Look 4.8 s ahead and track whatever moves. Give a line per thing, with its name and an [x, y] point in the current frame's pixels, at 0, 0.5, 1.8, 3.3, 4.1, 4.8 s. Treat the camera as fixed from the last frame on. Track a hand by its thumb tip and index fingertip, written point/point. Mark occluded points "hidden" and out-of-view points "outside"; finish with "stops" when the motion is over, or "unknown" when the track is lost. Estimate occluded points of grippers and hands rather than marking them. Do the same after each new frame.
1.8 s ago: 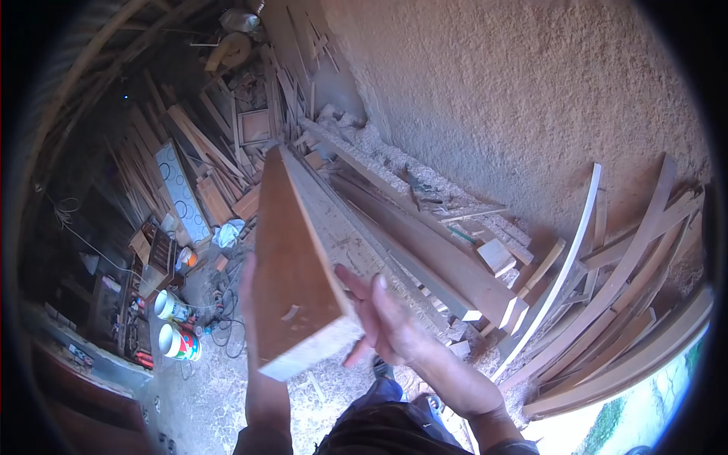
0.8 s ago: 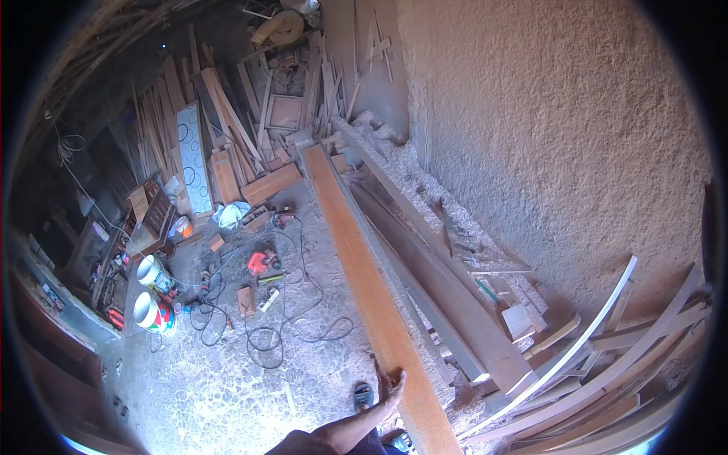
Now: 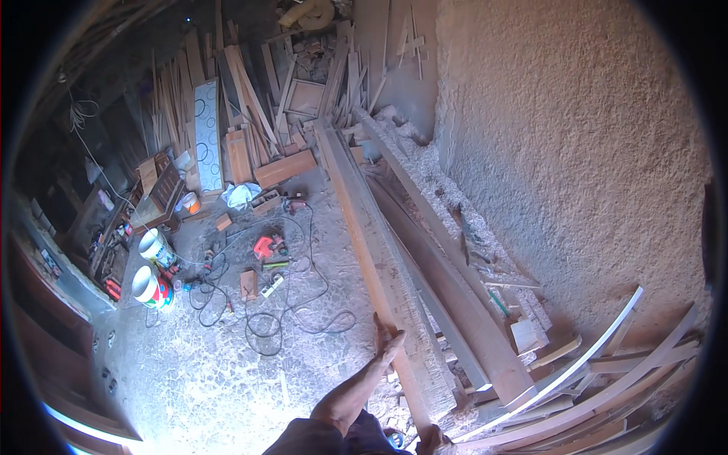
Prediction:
red electric planer: [266, 247] [266, 247] [266, 247] [266, 247] [265, 243] [247, 258]
left hand: [403, 330]/[377, 311] [397, 313]/[376, 294] [438, 432]/[421, 416] [259, 365]/[263, 372] [251, 334]/[254, 345] [240, 358]/[244, 361]
right hand: [424, 442]/[428, 432] [413, 425]/[420, 409] [457, 445]/[452, 447] [280, 245]/[281, 248] [266, 242]/[267, 238] [246, 254]/[248, 251]

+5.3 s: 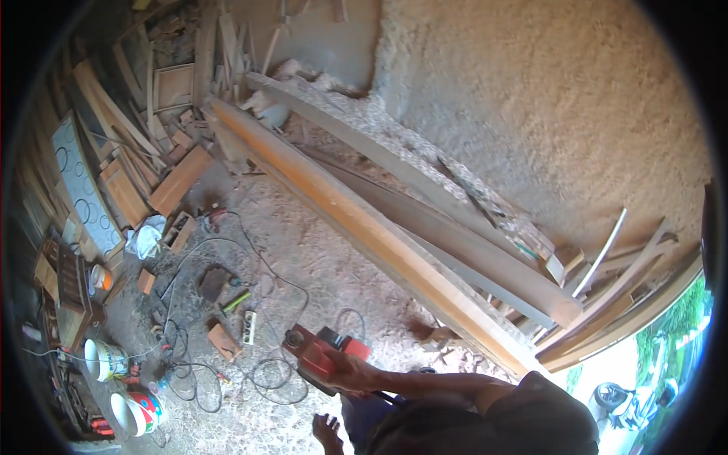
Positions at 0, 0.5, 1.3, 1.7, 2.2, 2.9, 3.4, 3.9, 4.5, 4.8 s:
red electric planer: [324, 358] [535, 335] [562, 386] [556, 382] [554, 380] [547, 373] [524, 355] [510, 333] [467, 297] [438, 271]
left hand: [319, 417]/[315, 414] [436, 362]/[424, 357] [540, 378]/[508, 379] [544, 369]/[513, 372] [541, 371]/[510, 374] [536, 359]/[493, 364] [492, 339]/[471, 339] [529, 398]/[529, 391] [409, 393]/[411, 399] [355, 393]/[356, 382]
right hand: [323, 375]/[317, 357] [549, 354]/[538, 339] [578, 390]/[566, 386] [570, 389]/[561, 384] [569, 392]/[562, 387] [562, 385]/[555, 379] [538, 362]/[528, 359] [508, 331]/[498, 333] [460, 286]/[457, 297] [428, 257]/[425, 270]

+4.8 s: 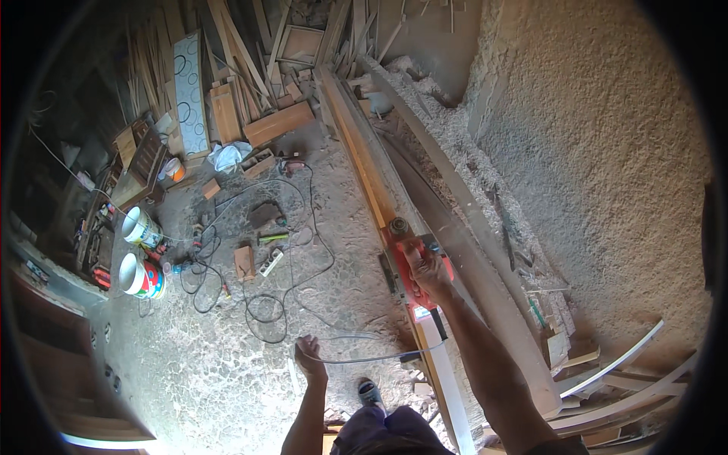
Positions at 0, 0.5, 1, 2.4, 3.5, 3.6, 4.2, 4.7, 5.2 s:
red electric planer: [414, 266] [393, 214] [373, 165] [342, 100] [327, 71] [327, 70] [320, 61] [321, 68] [359, 194]
left hand: [297, 339]/[307, 335] [253, 272]/[240, 263] [246, 191]/[238, 184] [261, 104]/[257, 102] [280, 105]/[278, 104] [281, 106]/[279, 105] [293, 139]/[292, 135] [297, 128]/[293, 128] [346, 186]/[363, 167]
right hand: [407, 244]/[406, 261] [385, 190]/[383, 210] [362, 146]/[365, 158] [336, 91]/[338, 98] [324, 64]/[325, 72] [323, 63]/[324, 71] [318, 54]/[318, 61] [327, 69]/[325, 74] [337, 189]/[348, 207]

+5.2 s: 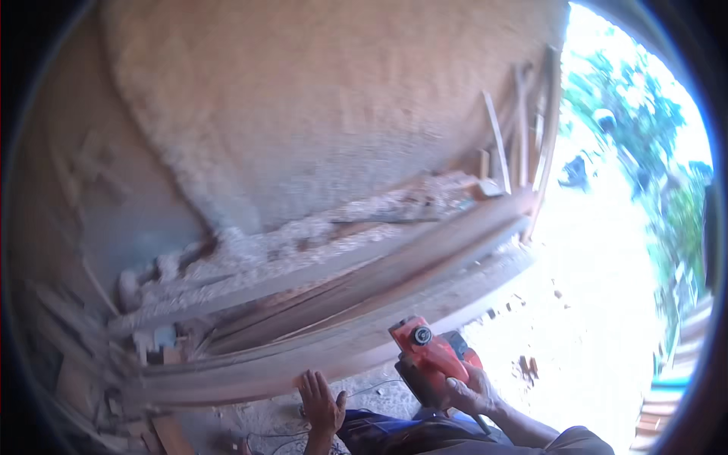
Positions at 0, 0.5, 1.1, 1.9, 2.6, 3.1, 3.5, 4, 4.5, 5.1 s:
long wooden plank: [341, 358] [341, 358] [341, 358] [563, 238] [582, 238] [581, 243] [582, 251] [577, 243] [566, 219] [572, 232]
red electric planer: [435, 362] [569, 311] [583, 244] [567, 205] [565, 204] [570, 196] [564, 202] [561, 206] [555, 203] [568, 199]
left hand: [346, 393]/[317, 375] [472, 327]/[458, 301] [536, 292]/[527, 291] [566, 244]/[560, 229] [636, 193]/[620, 191] [634, 193]/[616, 190] [635, 193]/[619, 192] [629, 184]/[612, 186] [622, 176]/[608, 174] [624, 179]/[610, 181]
right hand: [452, 382]/[441, 373] [585, 315]/[575, 321] [591, 233]/[587, 241] [562, 195]/[556, 200] [559, 190]/[555, 201] [564, 184]/[565, 196] [553, 191]/[562, 199] [552, 194]/[554, 202] [550, 190]/[548, 202] [558, 187]/[566, 198]

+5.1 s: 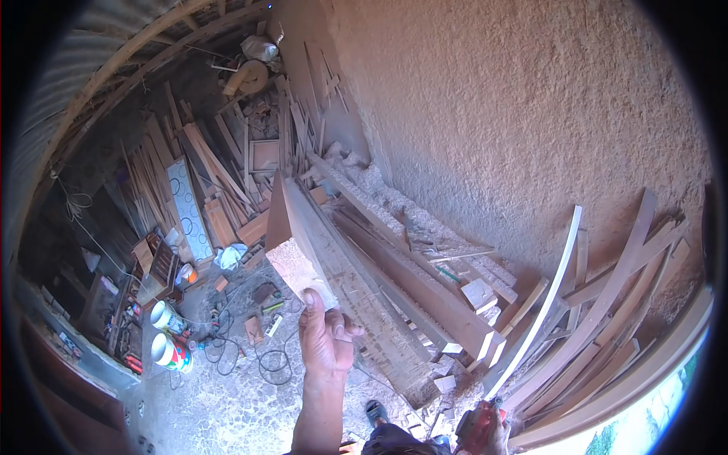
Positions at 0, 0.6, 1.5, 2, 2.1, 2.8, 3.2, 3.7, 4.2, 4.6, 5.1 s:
long wooden plank: [288, 227] [320, 269] [335, 292] [329, 292] [328, 292] [319, 281] [321, 271] [323, 272] [336, 300] [336, 292] [334, 281]
red electric planer: [480, 427] [482, 427] [386, 383] [386, 386] [386, 385] [363, 355] [345, 303] [435, 389] [492, 408] [471, 402] [465, 401]
left hand: [302, 296]/[329, 301] [336, 350]/[381, 343] [403, 381]/[427, 385] [400, 381]/[424, 386] [399, 383]/[423, 388] [398, 389]/[423, 392] [388, 390]/[408, 401] [384, 333]/[352, 321] [400, 391]/[384, 385] [372, 361]/[368, 357] [362, 337]/[354, 335]
right hand: [500, 405]/[482, 423] [496, 412]/[488, 410] [406, 408]/[414, 403] [406, 413]/[416, 407] [406, 413]/[418, 406] [382, 372]/[393, 375] [354, 295]/[363, 310] [472, 397]/[466, 399] [524, 413]/[513, 407] [507, 408]/[495, 406] [490, 408]/[476, 406]

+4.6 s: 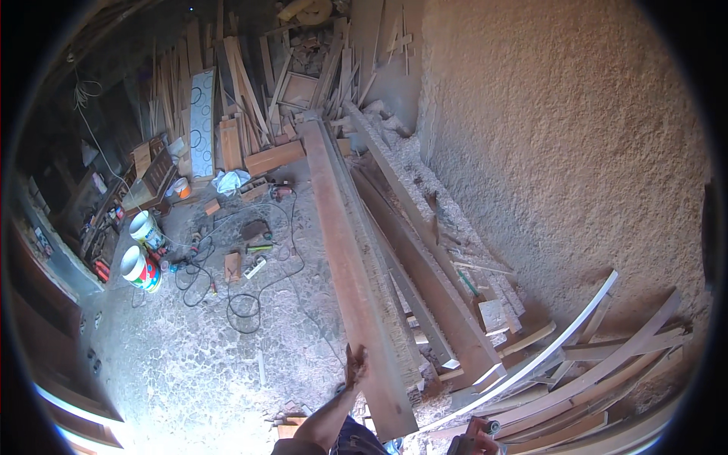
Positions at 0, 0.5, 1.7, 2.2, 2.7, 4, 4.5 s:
long wooden plank: [345, 262] [342, 247] [346, 211] stops
red electric planer: [475, 439] [471, 445] [294, 295] [242, 233] [253, 228] stops
left hand: [362, 350]/[356, 342] [358, 321]/[348, 314] [301, 397]/[301, 396] [173, 339]/[173, 348] [216, 322]/[219, 328] [226, 304]/[229, 306] [277, 268]/[277, 266]
right hand: [497, 449]/[484, 442] [485, 445]/[469, 438] [317, 283]/[315, 282] [243, 221]/[249, 226] [254, 221]/[255, 223] [308, 284]/[310, 288] [390, 363]/[390, 364]

